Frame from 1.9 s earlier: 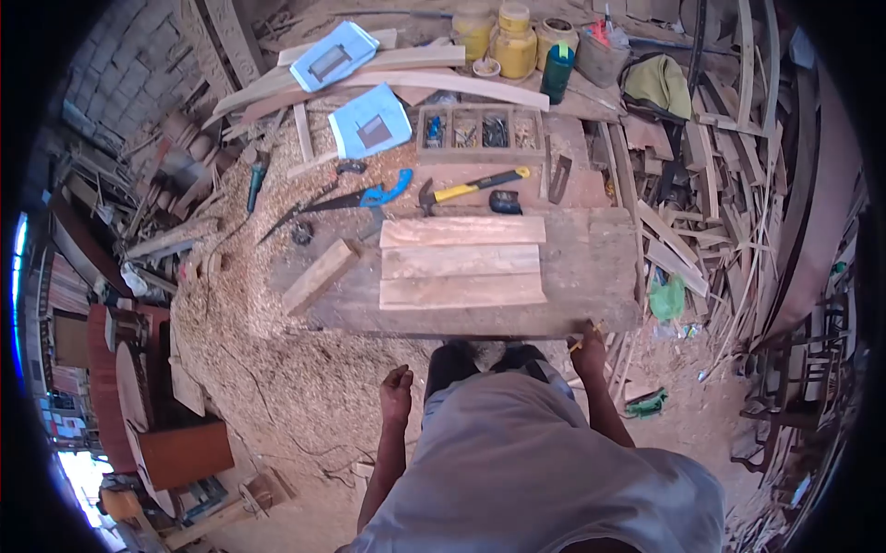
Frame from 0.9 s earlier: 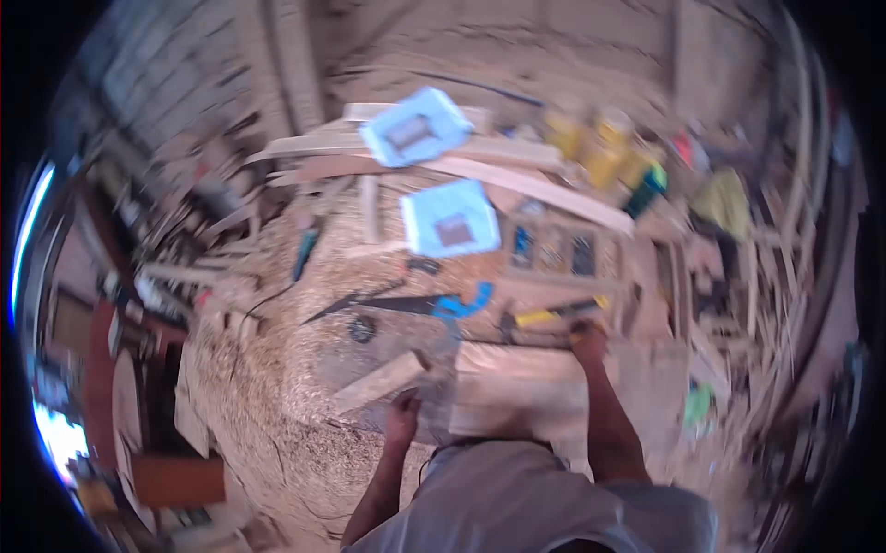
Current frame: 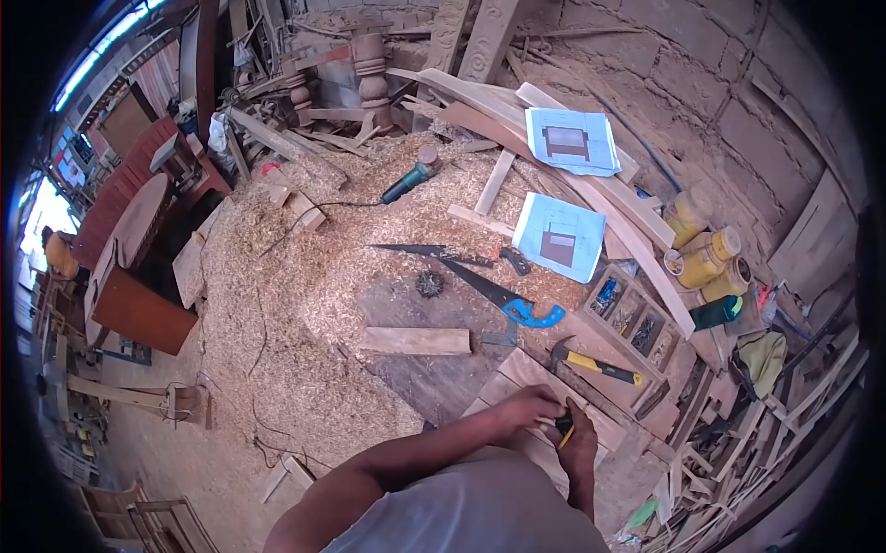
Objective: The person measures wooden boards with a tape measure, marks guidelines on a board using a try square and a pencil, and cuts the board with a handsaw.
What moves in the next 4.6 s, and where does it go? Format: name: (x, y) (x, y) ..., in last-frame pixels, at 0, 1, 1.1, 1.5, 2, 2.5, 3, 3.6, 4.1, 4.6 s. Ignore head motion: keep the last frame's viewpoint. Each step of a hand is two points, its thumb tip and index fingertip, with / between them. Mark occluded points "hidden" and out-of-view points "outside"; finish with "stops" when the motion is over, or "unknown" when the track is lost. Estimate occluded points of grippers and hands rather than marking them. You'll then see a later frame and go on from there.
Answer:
yellow pencil: (566, 435) hidden hidden hidden hidden (595, 373) (564, 360) (560, 348) (549, 340) (513, 309)
black tape measure with green tape: (565, 422) (605, 473) (602, 463) (602, 427) (598, 380) (581, 365) (557, 371) (552, 361) (541, 351) (503, 313)
long wooden plank: (295, 202) (300, 197) (300, 199) (303, 217) (333, 335) (363, 383) (370, 323) stops
left hand: (559, 409)/(561, 405) (308, 226)/(315, 226) (305, 225)/(311, 225) (315, 247)/(325, 248) (415, 411)/(423, 412) (446, 462)/(430, 445) (427, 452)/(417, 441) (422, 441)/(428, 454) (410, 427)/(418, 435) (381, 387)/(389, 395)
right hand: (541, 426)/(568, 401) (591, 475)/(597, 467) (592, 462)/(594, 455) (595, 426)/(596, 422) (596, 378)/(595, 375) (587, 367)/(586, 361) (555, 369)/(560, 363) (549, 357)/(552, 350) (540, 348)/(542, 341) (505, 315)/(509, 308)

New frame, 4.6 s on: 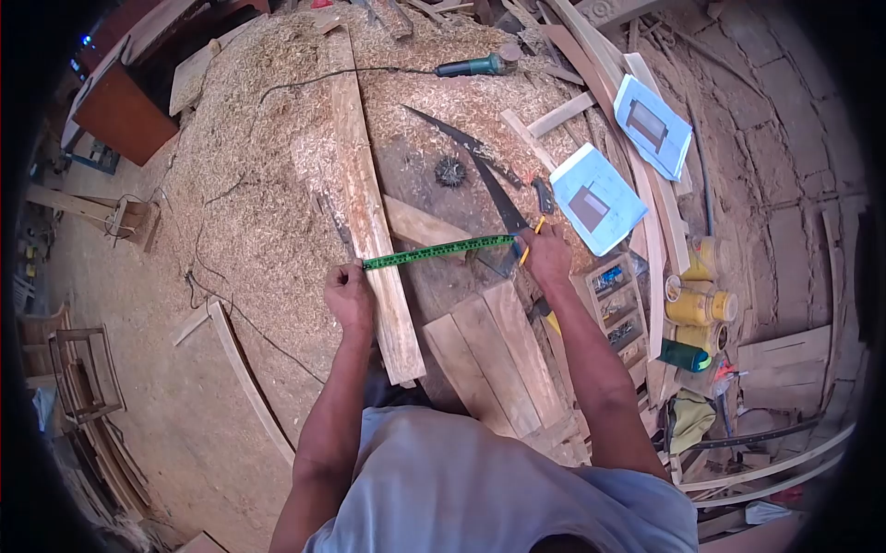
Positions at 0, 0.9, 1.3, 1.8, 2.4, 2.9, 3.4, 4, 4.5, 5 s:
yellow pencil: (530, 242) (496, 154) (488, 141) (481, 127) (473, 129) (510, 156) (523, 175) (522, 176) (490, 367) (497, 472)
black tape measure with green tape: (522, 241) (488, 153) (479, 139) (475, 125) (467, 136) (504, 160) (518, 172) (506, 176) stops
long wooden plank: (363, 200) (363, 200) (363, 200) (363, 200) (363, 200) (353, 166) (368, 177) (362, 78) (371, 90) (371, 90)
left hand: (355, 261)/(358, 273) (339, 172)/(341, 187) (337, 144)/(339, 158) (336, 129)/(336, 141) (333, 121)/(337, 138) (361, 209)/(330, 196) (392, 275)/(392, 289) (382, 128)/(380, 124) (298, 371)/(300, 370) (425, 346)/(419, 325)
right hand: (519, 243)/(525, 239) (486, 153)/(493, 151) (479, 139)/(485, 137) (472, 126)/(479, 124) (461, 129)/(465, 127) (502, 147)/(508, 146) (511, 181)/(529, 149) (513, 168)/(534, 155) (480, 368)/(490, 348) (488, 468)/(510, 459)

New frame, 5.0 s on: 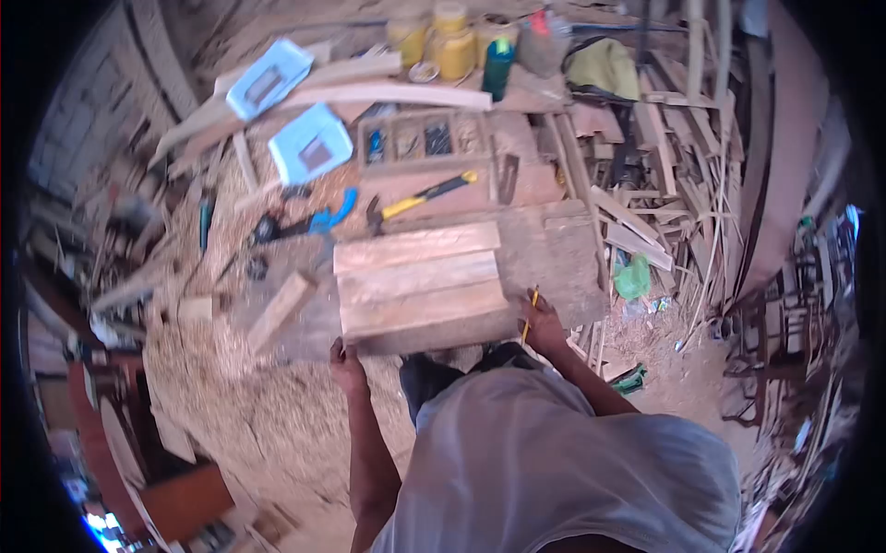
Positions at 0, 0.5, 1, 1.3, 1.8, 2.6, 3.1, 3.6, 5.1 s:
yellow pencil: (529, 315) (512, 306) (502, 298) (497, 294) (502, 297) (498, 303) (497, 303) (498, 307) (536, 325)
short wooden board: (424, 308) (425, 305) (421, 307) (415, 305) (418, 298) (418, 297) (419, 299) (415, 298) (443, 321)
left hand: (350, 340)/(341, 336) (352, 315)/(343, 304) (348, 322)/(350, 313) (347, 316)/(352, 303) (341, 308)/(348, 288) (340, 307)/(338, 287) (341, 308)/(344, 292) (340, 304)/(340, 288) (358, 345)/(360, 336)
right hand: (520, 323)/(519, 296) (504, 298)/(512, 278) (494, 291)/(497, 277) (490, 289)/(496, 276) (486, 288)/(499, 276) (476, 304)/(496, 271) (482, 303)/(490, 277) (479, 310)/(493, 274) (520, 328)/(525, 307)

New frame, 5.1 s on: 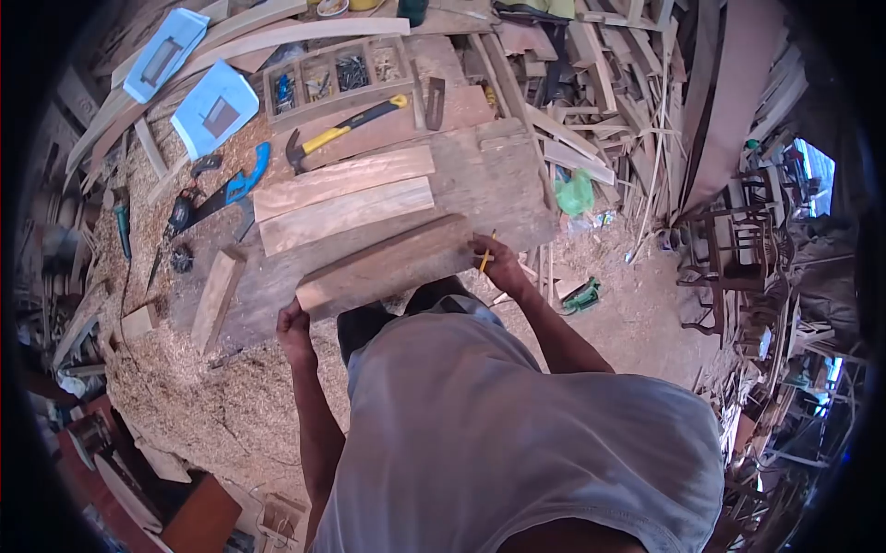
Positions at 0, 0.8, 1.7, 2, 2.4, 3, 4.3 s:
yellow pencil: (486, 254) (473, 260) (472, 237) (471, 242) (507, 313) (549, 359) (496, 272)
short wooden board: (386, 267) (388, 278) (379, 255) (385, 258) (401, 248) stops
metal try square: (245, 221) (245, 221) (240, 217) (230, 231) (377, 256) (451, 231) (469, 235)
left hand: (302, 314)/(301, 303) (307, 322)/(311, 307) (257, 239)/(246, 224) (214, 248)/(216, 243) (333, 242)/(333, 226) (426, 200)/(432, 195) (457, 215)/(449, 200)
right hand: (470, 260)/(471, 237) (473, 255)/(467, 240) (458, 233)/(464, 221) (457, 242)/(470, 226) (502, 303)/(510, 292) (545, 348)/(550, 341) (481, 276)/(492, 254)

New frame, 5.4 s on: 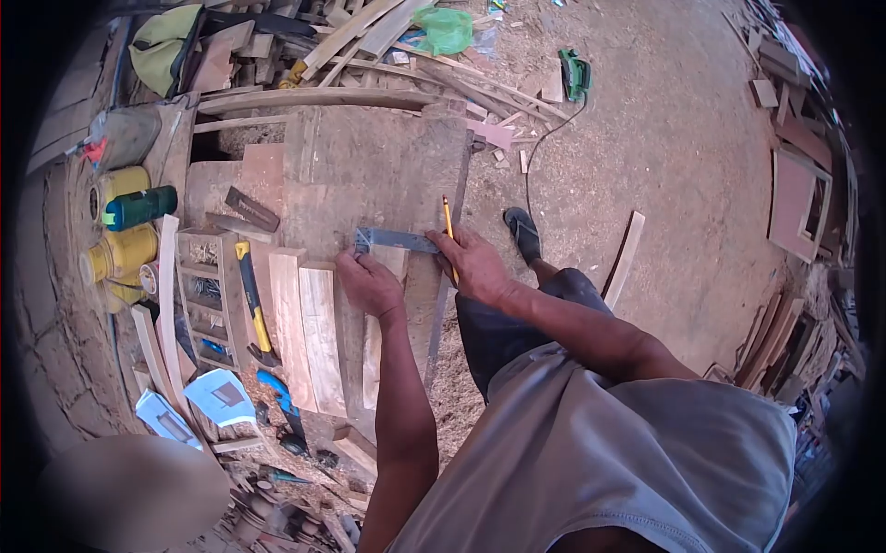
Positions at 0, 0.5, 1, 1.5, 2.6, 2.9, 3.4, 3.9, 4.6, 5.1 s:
yellow pencil: (450, 238) (439, 237) (432, 233) (482, 241) (597, 207) (611, 196) (594, 215) (593, 212) (584, 241) (556, 242)
short wooden board: (382, 325) (382, 325) (382, 325) (382, 325) (370, 334) (369, 335) (370, 327) (384, 300) (378, 308) (378, 314)
metal try square: (392, 239) (387, 238) (383, 241) (431, 241) (553, 201) (569, 188) (552, 204) (542, 207) (538, 245) (510, 270)
left hand: (359, 255)/(352, 248) (358, 254)/(354, 252) (351, 255)/(346, 254) (475, 279)/(462, 267) (372, 311)/(338, 310) (385, 324)/(344, 321) (391, 322)/(335, 315) (387, 312)/(364, 295) (356, 314)/(352, 319) (513, 305)/(506, 280)
right hand: (445, 262)/(431, 231) (435, 259)/(417, 230) (430, 255)/(410, 231) (452, 250)/(445, 224) (578, 211)/(567, 190) (591, 199)/(581, 176) (573, 219)/(563, 195) (570, 223)/(558, 198) (562, 254)/(547, 240) (521, 254)/(505, 253)

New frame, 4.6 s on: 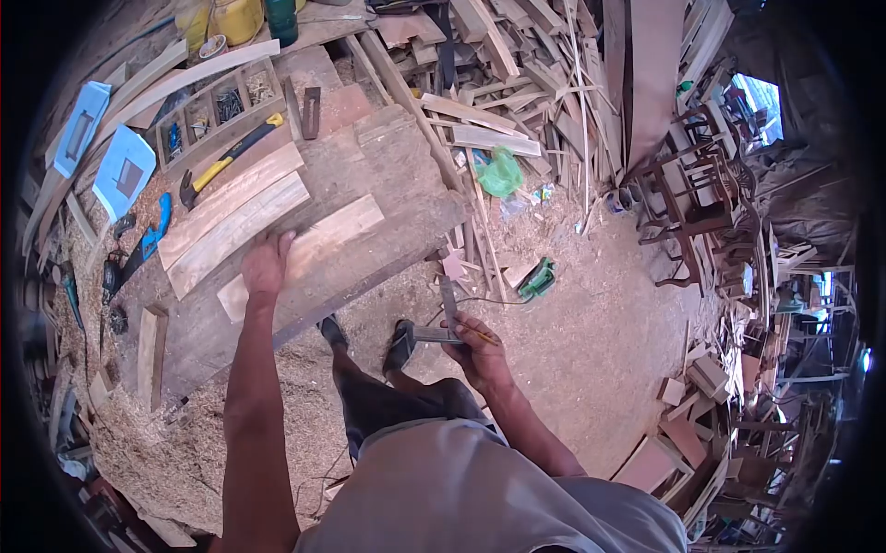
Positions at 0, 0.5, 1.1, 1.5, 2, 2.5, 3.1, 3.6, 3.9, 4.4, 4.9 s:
yellow pencil: (479, 333) (462, 317) (470, 327) (465, 299) (427, 234) (408, 207) (375, 198) (403, 184) (380, 181) (393, 169) (511, 252)
short wooden board: (302, 254) (296, 258) (296, 258) (296, 258) (296, 258) (296, 258) (296, 258) (296, 258) (297, 255) (301, 237) (311, 232)
metal try square: (448, 311) (422, 305) (369, 227) (375, 226) (375, 223) (374, 222) (372, 220) (348, 218) (231, 284) (234, 273) (345, 203)
left hand: (292, 236)/(280, 239) (406, 325)/(418, 305) (344, 201)/(341, 189) (353, 201)/(346, 181) (365, 207)/(346, 185) (363, 206)/(343, 186) (363, 204)/(343, 185) (330, 212)/(320, 193) (216, 297)/(212, 296) (223, 296)/(220, 295) (326, 197)/(306, 189)
right hand: (460, 328)/(455, 315) (436, 303)/(424, 297) (484, 315)/(462, 316) (464, 290)/(454, 286) (423, 239)/(419, 227) (405, 215)/(403, 198) (390, 214)/(383, 197) (411, 205)/(401, 194) (378, 203)/(374, 191) (392, 194)/(381, 182) (494, 253)/(500, 242)

